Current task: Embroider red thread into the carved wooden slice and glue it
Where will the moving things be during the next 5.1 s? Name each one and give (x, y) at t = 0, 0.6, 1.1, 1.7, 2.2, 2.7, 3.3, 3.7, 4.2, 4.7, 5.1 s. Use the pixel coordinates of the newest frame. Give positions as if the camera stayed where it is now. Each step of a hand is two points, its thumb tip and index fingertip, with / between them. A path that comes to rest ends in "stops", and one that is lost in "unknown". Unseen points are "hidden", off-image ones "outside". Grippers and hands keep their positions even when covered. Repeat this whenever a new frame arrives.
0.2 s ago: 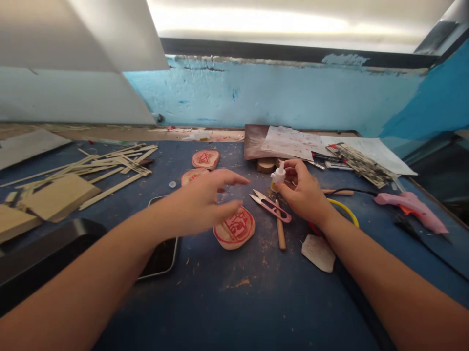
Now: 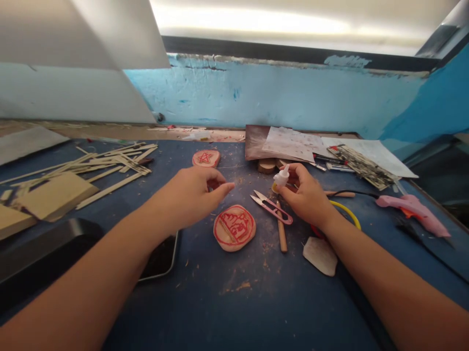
small glue bottle with yellow label: (281, 180) (270, 175) (267, 173) (259, 168) stops
left hand: (235, 186)/(225, 194) (228, 255)/(242, 213) (235, 194)/(231, 201) (246, 202)/(251, 205) (248, 207)/(261, 210) (242, 209)/(236, 235) (251, 211)/(262, 208) (252, 217)/(250, 236) (249, 208)/(256, 216) (247, 212)/(257, 212) (244, 212)/(240, 234)
right hand: (274, 178)/(275, 169) (265, 180)/(265, 171) (265, 174)/(267, 167) (247, 203)/(254, 211) (252, 197)/(254, 224) (249, 200)/(252, 227) (259, 196)/(257, 237) (252, 199)/(258, 243) (257, 198)/(255, 240) (253, 197)/(254, 235) (249, 201)/(254, 238)

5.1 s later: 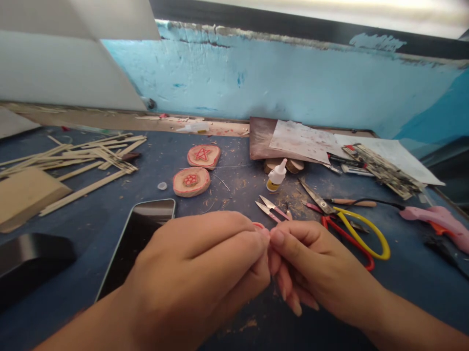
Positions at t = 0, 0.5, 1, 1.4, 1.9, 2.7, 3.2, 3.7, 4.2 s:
left hand: (260, 246)/(253, 279) (284, 261)/(338, 258) (307, 292)/(353, 321) (326, 288)/(332, 269) (316, 276)/(326, 282) (316, 280)/(323, 282) (316, 268)/(329, 258) (298, 230)/(290, 238) (304, 262)/(284, 248)
right hand: (266, 228)/(270, 277) (284, 232)/(304, 330) (290, 268)/(275, 332) (284, 254)/(276, 347) (288, 259)/(270, 340) (290, 265)/(276, 333) (285, 246)/(271, 338) (282, 220)/(284, 254) (270, 239)/(282, 267)

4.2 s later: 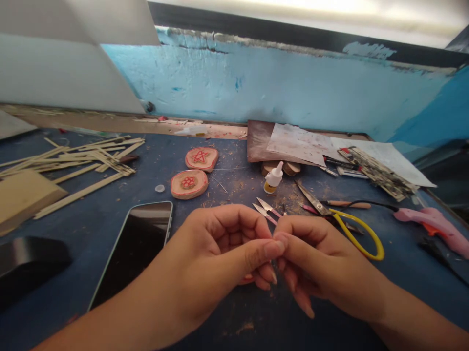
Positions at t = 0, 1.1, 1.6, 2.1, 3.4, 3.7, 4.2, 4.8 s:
left hand: (297, 263)/(279, 249) (297, 271)/(280, 241) (272, 235)/(273, 239) (263, 251)/(279, 242) (271, 235)/(280, 243) (271, 231)/(280, 241) (263, 230)/(267, 251) (258, 231)/(271, 230)
right hand: (265, 240)/(277, 268) (271, 227)/(279, 261) (279, 223)/(298, 279) (268, 225)/(276, 273) (280, 214)/(267, 224) (274, 228)/(260, 225) (276, 232)/(260, 224) (278, 226)/(261, 226)

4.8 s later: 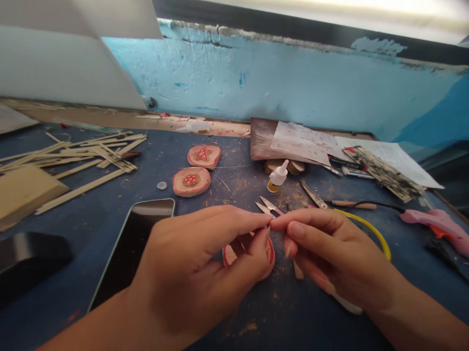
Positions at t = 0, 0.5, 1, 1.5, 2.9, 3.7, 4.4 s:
left hand: (264, 231)/(278, 230) (255, 230)/(273, 227) (253, 227)/(259, 230) (252, 209)/(263, 202) (247, 228)/(263, 223) (241, 216)/(252, 214) (255, 224)/(267, 224)
right hand: (285, 226)/(267, 226) (279, 233)/(261, 219) (265, 240)/(245, 214) (293, 214)/(268, 212) (286, 220)/(266, 218) (285, 223)/(272, 230) (275, 229)/(267, 222)

